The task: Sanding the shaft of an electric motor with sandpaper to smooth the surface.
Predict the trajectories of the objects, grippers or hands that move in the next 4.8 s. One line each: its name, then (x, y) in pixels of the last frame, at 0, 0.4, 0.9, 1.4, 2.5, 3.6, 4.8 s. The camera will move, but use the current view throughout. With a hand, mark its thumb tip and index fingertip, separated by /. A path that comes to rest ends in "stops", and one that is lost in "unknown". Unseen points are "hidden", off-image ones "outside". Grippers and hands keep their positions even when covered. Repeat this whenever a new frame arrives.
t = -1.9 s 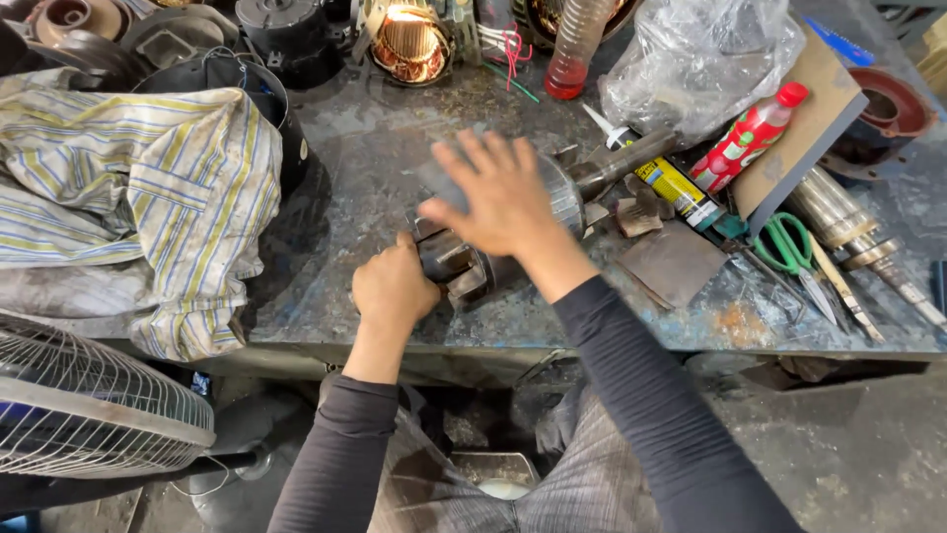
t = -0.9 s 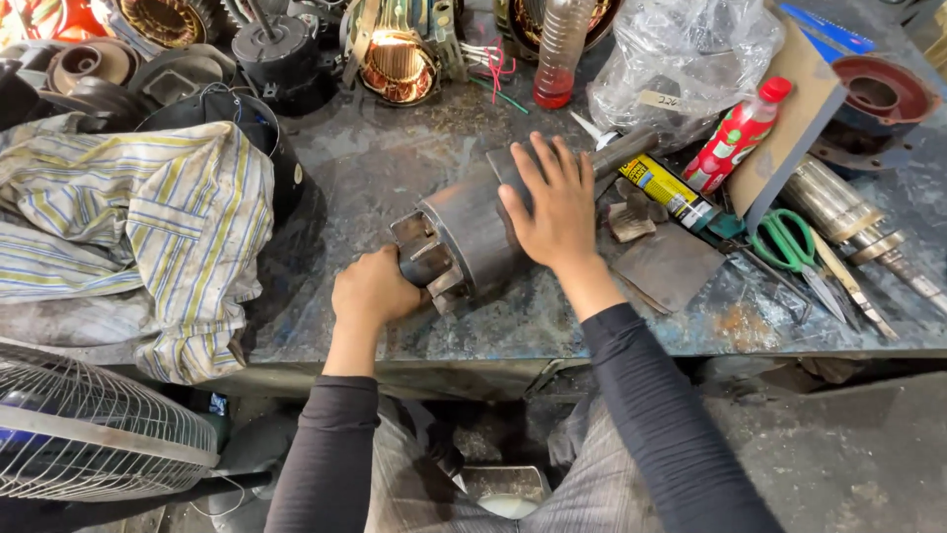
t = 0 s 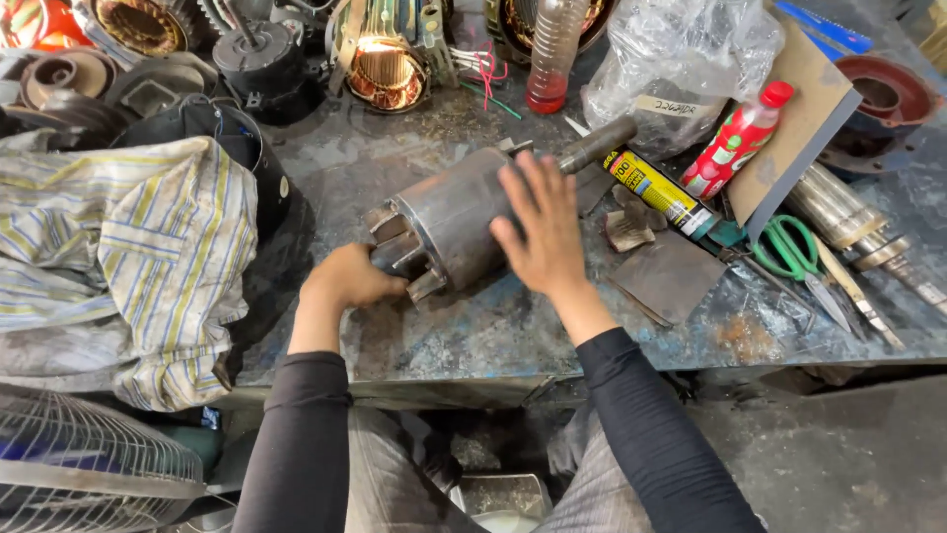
metal motor rotor with shaft: (462, 216) (463, 212) (461, 209) (461, 208) (462, 213) (468, 213) (492, 249)
small gray sandpaper piece: (536, 207) (488, 233) (514, 216) (487, 241) (500, 230) (408, 218) (524, 197)
left hand: (412, 292)/(380, 269) (412, 281)/(383, 257) (407, 278)/(378, 252) (412, 278)/(380, 254) (407, 282)/(376, 257) (402, 283)/(383, 264) (417, 315)/(396, 289)
right hand: (493, 220)/(499, 169) (455, 263)/(449, 211) (493, 228)/(497, 184) (451, 258)/(466, 206) (470, 251)/(475, 202) (381, 239)/(381, 196) (496, 213)/(503, 175)

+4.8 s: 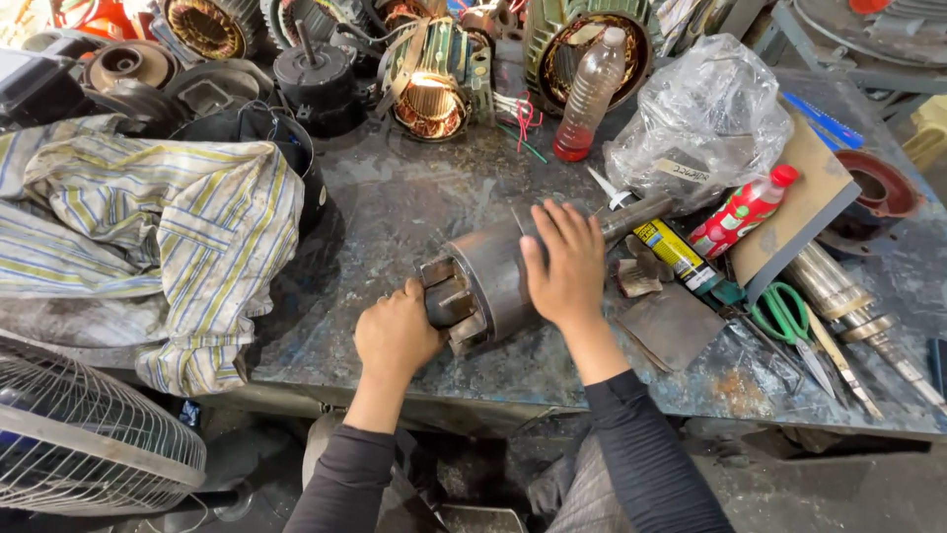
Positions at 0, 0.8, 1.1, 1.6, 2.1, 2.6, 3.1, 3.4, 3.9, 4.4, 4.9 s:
small gray sandpaper piece: (550, 231) (537, 244) (459, 272) (476, 269) (502, 264) (486, 225) (521, 306) (489, 249) (484, 232) (540, 289) (511, 211)
right hand: (524, 242)/(533, 209) (494, 255)/(496, 220) (425, 295)/(435, 247) (439, 300)/(441, 253) (471, 285)/(472, 243) (433, 233)/(455, 237) (490, 331)/(499, 287) (454, 264)/(452, 238) (434, 238)/(450, 248) (509, 310)/(515, 266) (467, 233)/(473, 236)

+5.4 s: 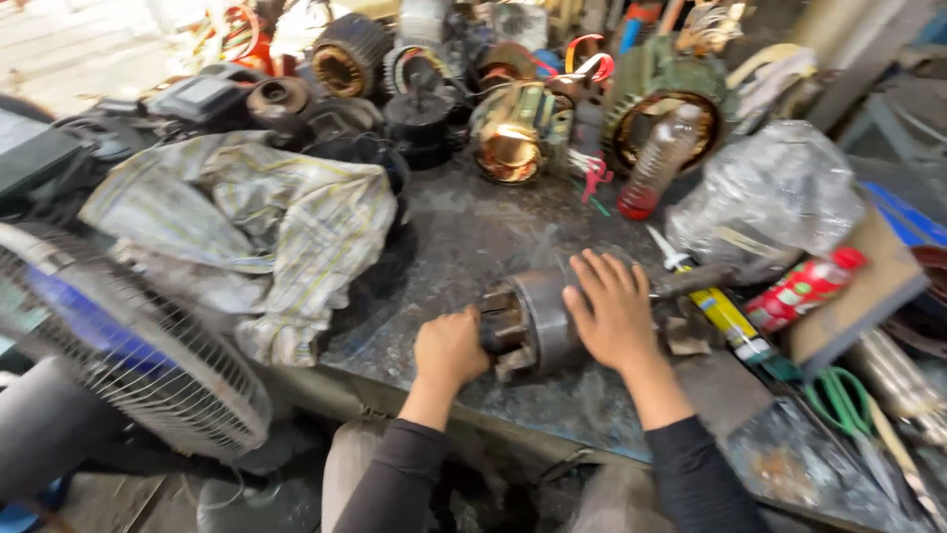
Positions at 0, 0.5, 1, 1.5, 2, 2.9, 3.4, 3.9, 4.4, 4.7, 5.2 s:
small gray sandpaper piece: (601, 284) (597, 295) (567, 249) (592, 316) (593, 264) (585, 324) (567, 259) (578, 305) (522, 274) (541, 307) (581, 265)
left hand: (468, 351)/(469, 323) (469, 346)/(462, 330) (490, 340)/(466, 320) (484, 350)/(463, 316) (482, 349)/(461, 321) (493, 345)/(459, 327) (482, 345)/(457, 327) (473, 352)/(461, 332) (474, 359)/(463, 331) (476, 362)/(459, 331) (467, 349)/(462, 328)
right hand: (568, 292)/(572, 259) (575, 305)/(569, 272) (531, 254)/(539, 266) (555, 326)/(564, 287) (559, 254)/(561, 255) (550, 342)/(560, 293) (527, 251)/(548, 268) (533, 321)/(557, 276) (477, 271)/(509, 276) (507, 324)/(524, 282) (536, 253)/(550, 264)

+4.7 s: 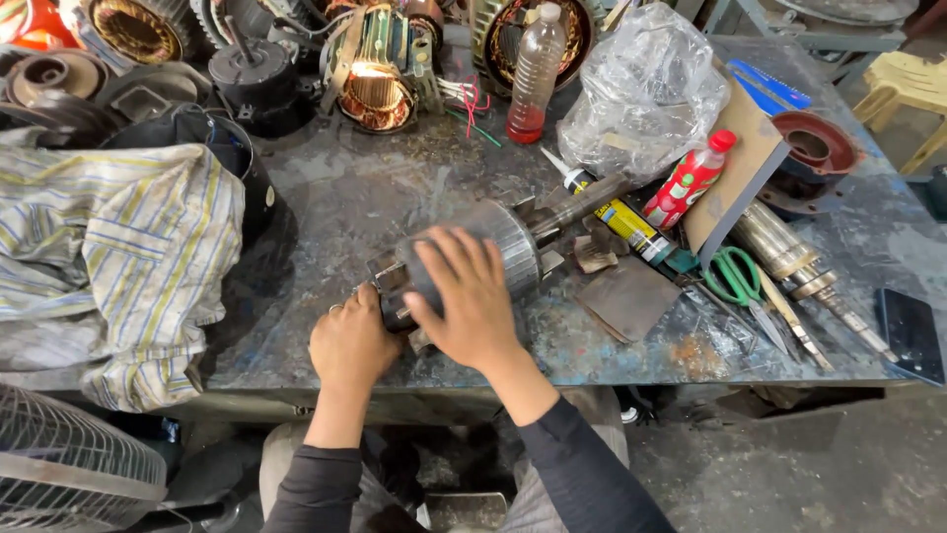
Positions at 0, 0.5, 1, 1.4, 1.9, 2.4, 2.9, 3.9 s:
metal motor rotor with shaft: (466, 269) (465, 269) (466, 266) (465, 266) (466, 270) (468, 262) (458, 249) (444, 231)
small gray sandpaper piece: (441, 266) (482, 206) (444, 262) (459, 218) (499, 230) (458, 265) (473, 267) (443, 262)
left hand: (398, 337)/(371, 310) (383, 327)/(371, 306) (387, 329)/(371, 306) (385, 325)/(370, 304) (386, 322)/(372, 305) (389, 326)/(370, 301) (392, 314)/(361, 293) (394, 297)/(360, 271)
right hand: (408, 295)/(416, 244) (431, 205)/(451, 213) (409, 283)/(415, 240) (415, 216)/(434, 218) (460, 239)/(464, 208) (423, 305)/(435, 245) (431, 308)/(447, 254) (412, 297)/(412, 249)

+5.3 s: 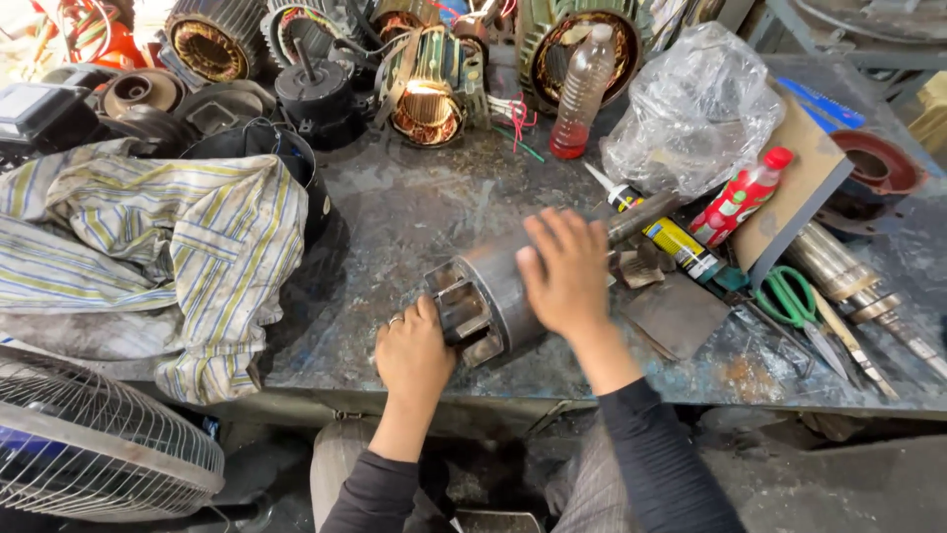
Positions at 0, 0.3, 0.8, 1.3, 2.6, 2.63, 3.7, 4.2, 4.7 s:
metal motor rotor with shaft: (525, 284) (521, 285) (517, 277) (498, 255) (471, 213) (470, 209) (474, 218) (472, 224) (472, 228)
small gray sandpaper piece: (559, 244) (544, 260) (546, 256) (526, 248) (491, 174) (486, 170) (494, 162) (468, 169) (479, 172)
left hand: (440, 338)/(425, 310) (439, 342)/(424, 311) (444, 331)/(421, 311) (443, 320)/(410, 298) (374, 264)/(373, 247) (374, 264)/(373, 246) (371, 268)/(374, 254) (375, 281)/(373, 253) (393, 287)/(378, 252)
right hand: (522, 253)/(527, 222) (512, 289)/(505, 248) (517, 277)/(510, 238) (494, 264)/(499, 252) (474, 153)/(473, 147) (463, 155)/(464, 147) (455, 158)/(468, 149) (430, 172)/(439, 156) (436, 182)/(443, 158)

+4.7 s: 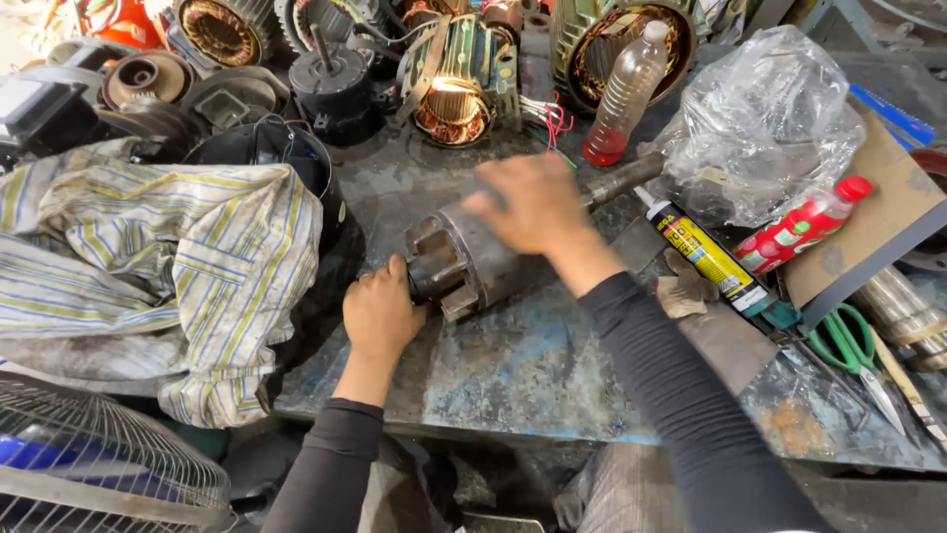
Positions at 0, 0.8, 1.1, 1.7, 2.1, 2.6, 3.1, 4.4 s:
small gray sandpaper piece: (513, 190) (510, 178) (538, 168) (541, 169) (411, 239) (462, 204) (540, 185) (454, 236)
left hand: (413, 305)/(398, 267) (400, 297)/(399, 267) (401, 299)/(400, 267) (402, 296)/(400, 271) (391, 290)/(395, 267) (397, 292)/(396, 267) stops
right hand: (466, 201)/(474, 171) (457, 185)/(479, 147) (480, 172)/(497, 143) (492, 167)/(505, 141) (373, 245)/(386, 198) (410, 217)/(426, 179) (505, 169)/(531, 154) (406, 257)/(434, 210)

